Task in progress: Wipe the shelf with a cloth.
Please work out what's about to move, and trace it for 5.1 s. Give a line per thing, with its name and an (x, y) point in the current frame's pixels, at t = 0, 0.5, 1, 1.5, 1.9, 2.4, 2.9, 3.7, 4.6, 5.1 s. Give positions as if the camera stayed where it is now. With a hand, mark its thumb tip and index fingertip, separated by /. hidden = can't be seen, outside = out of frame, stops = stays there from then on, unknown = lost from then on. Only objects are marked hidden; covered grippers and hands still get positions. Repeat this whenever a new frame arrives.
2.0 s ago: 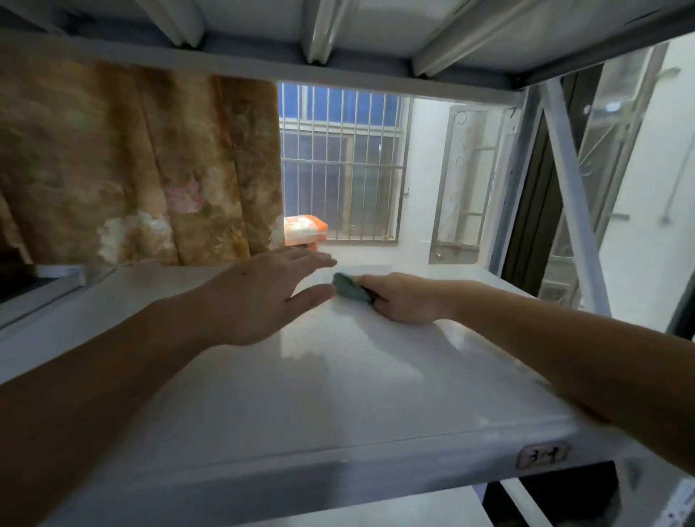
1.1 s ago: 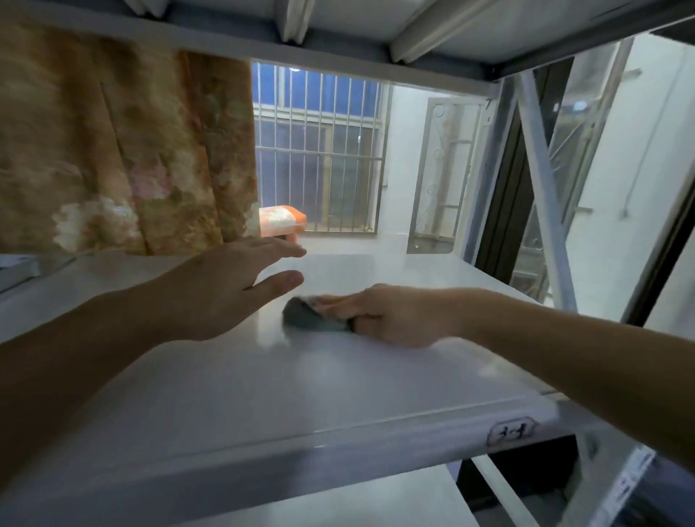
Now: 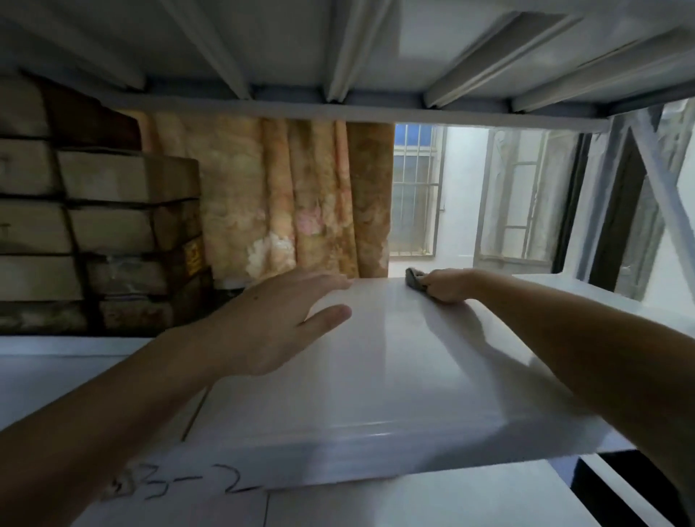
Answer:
green cloth: (417, 280) (353, 276) (352, 303) (409, 311) (389, 391) (520, 386) (601, 370) (341, 284) (414, 352) (526, 381)
left hand: (346, 307)/(354, 280) (297, 297)/(310, 271) (288, 303)/(297, 281) (297, 319)/(305, 299) (356, 341)/(367, 313) (538, 325)/(523, 298) (553, 326)/(532, 303) (336, 298)/(335, 278) (392, 295)/(388, 280) (582, 309)/(559, 293)
right hand: (420, 280)/(414, 279) (368, 286)/(355, 289) (376, 315)/(351, 307) (433, 324)/(406, 323) (444, 395)/(396, 373) (572, 400)/(513, 374) (658, 386)/(598, 355) (352, 302)/(337, 294) (456, 353)/(416, 349) (577, 388)/(527, 381)

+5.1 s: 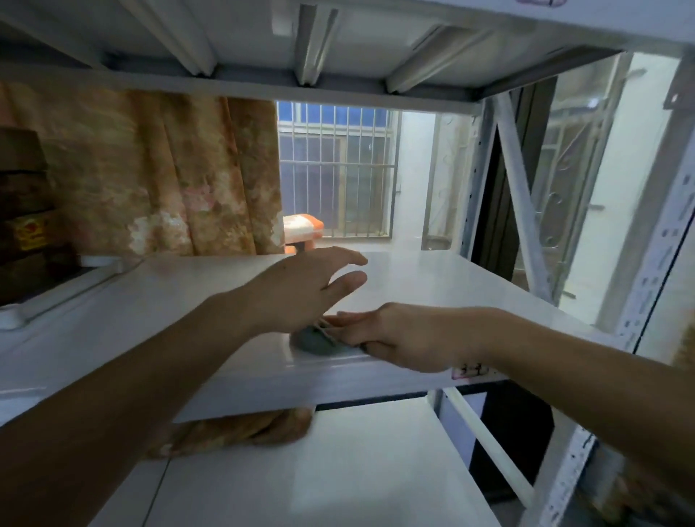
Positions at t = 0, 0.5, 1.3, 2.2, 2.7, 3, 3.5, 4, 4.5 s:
green cloth: (319, 339) (468, 329) (336, 283) (234, 293) (257, 293) (250, 300) (214, 302) (200, 312) (220, 296)
left hand: (362, 274)/(367, 261) (380, 285)/(386, 271) (206, 296)/(233, 282) (193, 297)/(211, 274) (256, 303)/(259, 275) (236, 289)/(231, 300) (163, 295)/(163, 272) (114, 310)/(146, 322) (166, 303)/(184, 292)
right hand: (359, 343)/(323, 339) (508, 345)/(464, 329) (357, 290)/(338, 287) (258, 297)/(242, 284) (290, 285)/(273, 286) (278, 302)/(272, 289) (270, 297)/(265, 295) (276, 295)/(271, 295) (279, 290)/(270, 287)

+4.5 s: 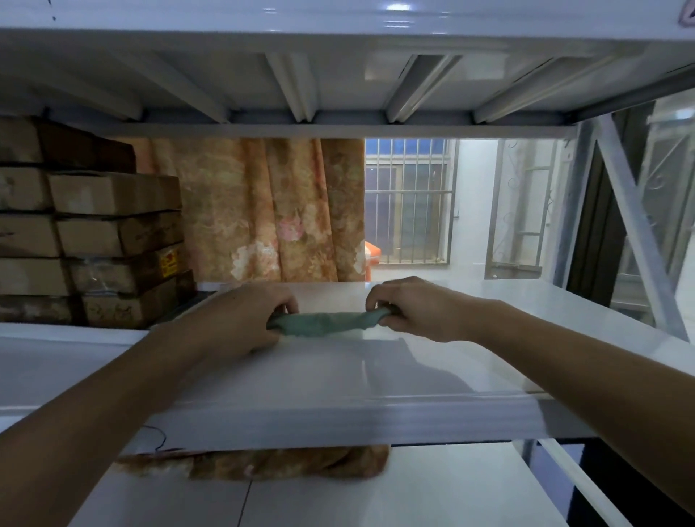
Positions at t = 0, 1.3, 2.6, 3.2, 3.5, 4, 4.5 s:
green cloth: (329, 323) (302, 317) (277, 344) (248, 379) (189, 330) (162, 299) (181, 312)
left hand: (281, 328)/(297, 318) (317, 277)/(306, 269) (258, 348)/(271, 333) (217, 400)/(236, 370) (149, 363)/(159, 329) (135, 315)/(149, 298) (167, 319)/(176, 310)
right hand: (383, 319)/(375, 315) (309, 312)/(318, 279) (305, 343)/(297, 343) (294, 373)/(287, 361) (236, 320)/(221, 310) (195, 282)/(182, 279) (201, 289)/(188, 293)

